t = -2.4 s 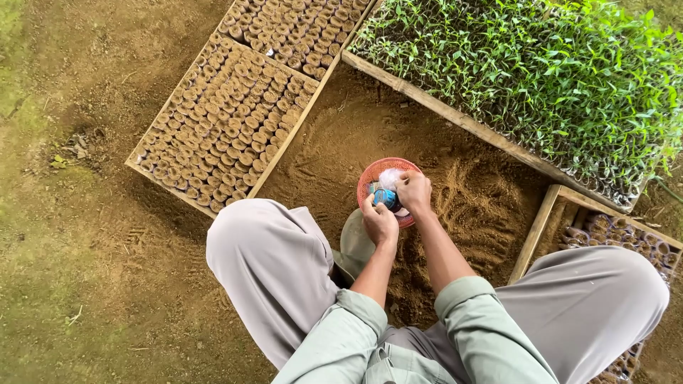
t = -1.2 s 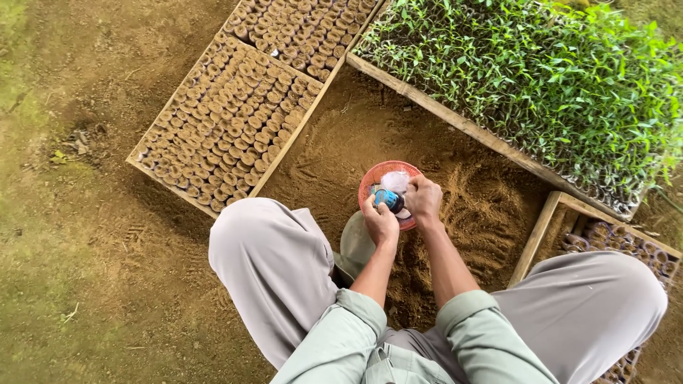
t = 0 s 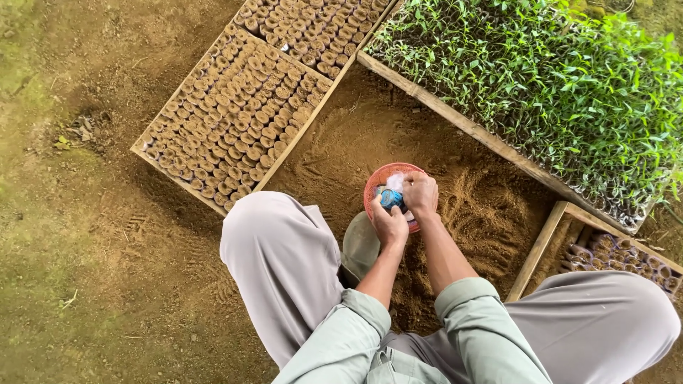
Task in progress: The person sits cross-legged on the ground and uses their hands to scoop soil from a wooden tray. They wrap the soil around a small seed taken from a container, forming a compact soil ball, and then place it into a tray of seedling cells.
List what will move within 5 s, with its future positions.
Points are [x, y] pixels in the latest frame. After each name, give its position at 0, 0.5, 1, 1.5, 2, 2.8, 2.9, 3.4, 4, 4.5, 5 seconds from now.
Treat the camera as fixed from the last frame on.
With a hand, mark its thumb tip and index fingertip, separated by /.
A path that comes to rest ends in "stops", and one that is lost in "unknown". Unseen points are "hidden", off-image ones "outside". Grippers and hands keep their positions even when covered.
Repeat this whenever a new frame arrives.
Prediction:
small clear plastic seedling bag: hidden [416, 200] [418, 212] [439, 222] [462, 234] [471, 266] [471, 267] [473, 273] [467, 272] [463, 271] [460, 266]
left hand: [395, 210]/[382, 196] [402, 198]/[396, 179] [399, 203]/[400, 202] [400, 202]/[403, 193] [457, 234]/[460, 238] [467, 258]/[473, 255] [467, 258]/[475, 254] [469, 265]/[478, 256] [465, 267]/[473, 255] [463, 264]/[470, 254] [455, 257]/[461, 247]
right hand: [405, 184]/[401, 182] [416, 197]/[417, 194] [422, 212]/[421, 210] [449, 225]/[449, 224] [462, 242]/[465, 242] [474, 268]/[472, 266] [476, 271]/[473, 270] [477, 274]/[476, 272] [479, 264]/[466, 275] [474, 263]/[466, 271] [471, 271]/[467, 269]

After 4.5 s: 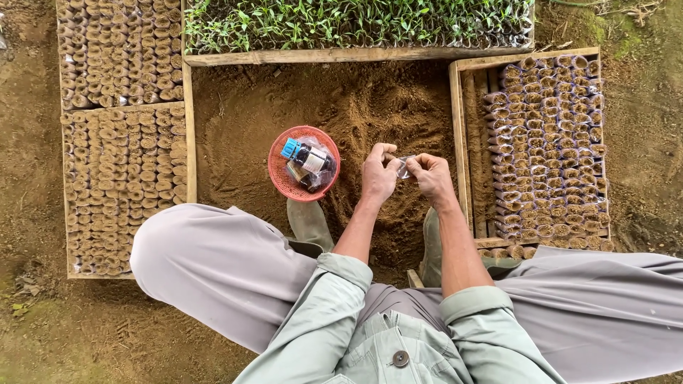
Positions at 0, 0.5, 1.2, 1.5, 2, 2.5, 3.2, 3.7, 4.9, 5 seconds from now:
left hand: [398, 163]/[397, 150] [391, 161]/[390, 150] [397, 157]/[399, 159] [401, 161]/[403, 166] [402, 165]/[401, 169] [395, 164]/[397, 169] [400, 167]/[398, 171] [395, 171]/[395, 174] [388, 165]/[388, 172] [385, 164]/[386, 171]
right hand: [405, 155]/[405, 166] [409, 163]/[406, 164] [404, 160]/[410, 163] [401, 165]/[405, 165] [401, 169]/[403, 165] [409, 161]/[410, 162] [400, 170]/[400, 168] [406, 162]/[407, 162] [398, 164]/[398, 164] [395, 164]/[395, 164]

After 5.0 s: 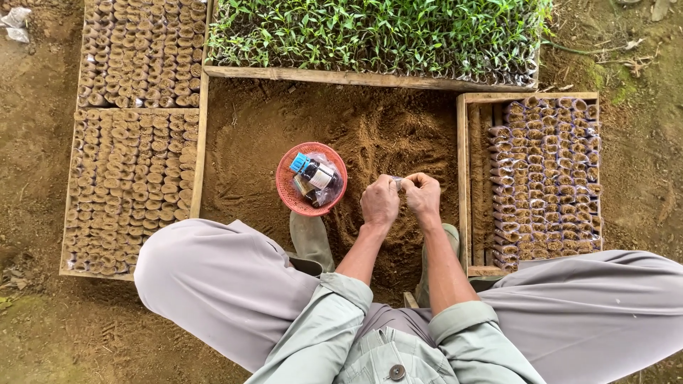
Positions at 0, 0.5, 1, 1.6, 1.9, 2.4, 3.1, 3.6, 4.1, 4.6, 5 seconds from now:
small clear plastic seedling bag: [398, 183] [386, 171] [392, 169] [399, 166] [402, 171] [399, 171] [389, 175] [392, 171] [393, 173] stops
left hand: [393, 183]/[393, 189] [383, 166]/[384, 174] [383, 165]/[386, 170] [395, 166]/[397, 171] [399, 164]/[404, 171] [392, 168]/[398, 173] [382, 170]/[387, 174] [387, 171]/[390, 174] [392, 172]/[393, 178] [397, 176]/[398, 185] [397, 176]/[398, 182]
right hand: [403, 184]/[402, 184] [405, 161]/[403, 161] [400, 167]/[398, 162] [408, 156]/[405, 153] [405, 164]/[401, 163] [403, 167]/[399, 163] [397, 179]/[394, 178] [396, 177]/[396, 173] [396, 180]/[392, 181] [400, 177]/[403, 182] [399, 179]/[399, 182]

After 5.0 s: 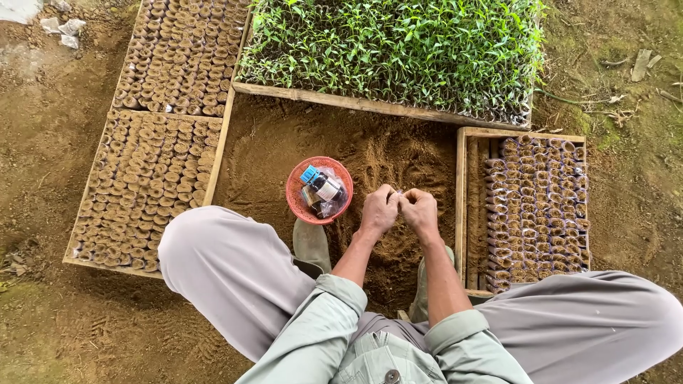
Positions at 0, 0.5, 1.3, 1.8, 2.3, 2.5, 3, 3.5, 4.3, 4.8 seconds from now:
small clear plastic seedling bag: [399, 194] [396, 195] [396, 195] [396, 201] [394, 202] [392, 201] stops
left hand: [399, 195]/[399, 201] [384, 195]/[386, 202] [388, 198]/[387, 202] [390, 204]/[391, 208] [388, 205]/[391, 211] [389, 205]/[391, 211] [386, 200]/[387, 211] [388, 199]/[391, 210] [389, 203]/[391, 214] [391, 205]/[389, 217]
right hand: [400, 199]/[399, 203] [400, 199]/[403, 204] [400, 195]/[403, 202] [392, 206]/[396, 212] stops

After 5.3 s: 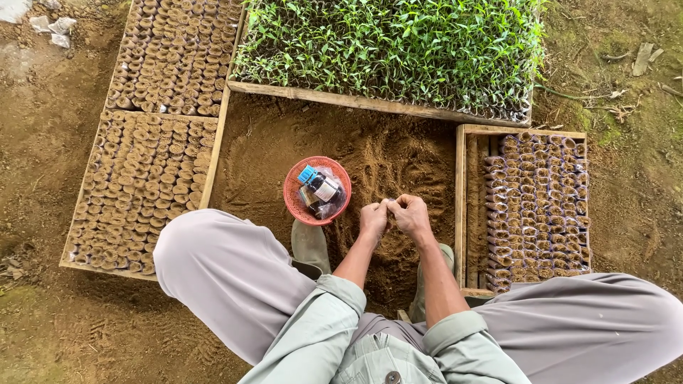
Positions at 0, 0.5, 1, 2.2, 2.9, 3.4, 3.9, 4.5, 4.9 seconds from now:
left hand: [390, 201]/[389, 215] [391, 202]/[389, 216] [389, 200]/[391, 214] [394, 208]/[395, 225] [394, 200]/[391, 209] [388, 191]/[388, 196] [396, 199]/[395, 201] [387, 192]/[385, 188] [385, 189]/[385, 184]
right hand: [387, 205]/[391, 212] [387, 206]/[391, 211] [388, 205]/[391, 210] [395, 205]/[397, 211] [399, 198]/[401, 203] [398, 199]/[404, 195] [405, 201]/[404, 195] [401, 194]/[402, 192] [395, 196]/[403, 190]

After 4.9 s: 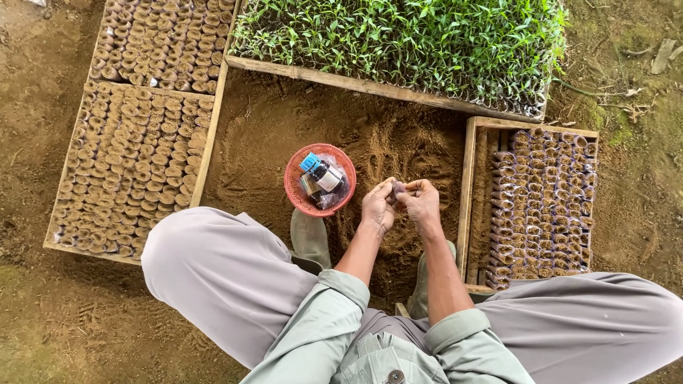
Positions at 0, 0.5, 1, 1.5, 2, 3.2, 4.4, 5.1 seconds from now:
small clear plastic seedling bag: [397, 190] [385, 186] [382, 178] [388, 181] [387, 182] [390, 179] [392, 175] [393, 172]
left hand: [389, 183]/[390, 177] [376, 177]/[378, 175] [372, 172]/[377, 166] [379, 172]/[382, 167] [380, 174]/[382, 171] [378, 171]/[383, 167] [382, 167]/[386, 163] [387, 164]/[388, 161]
right hand: [399, 192]/[408, 185] [397, 186]/[403, 179] [386, 196]/[387, 196] [400, 178]/[400, 173] [398, 182]/[395, 177] [374, 205]/[377, 196] [402, 173]/[393, 165] [400, 172]/[400, 171]

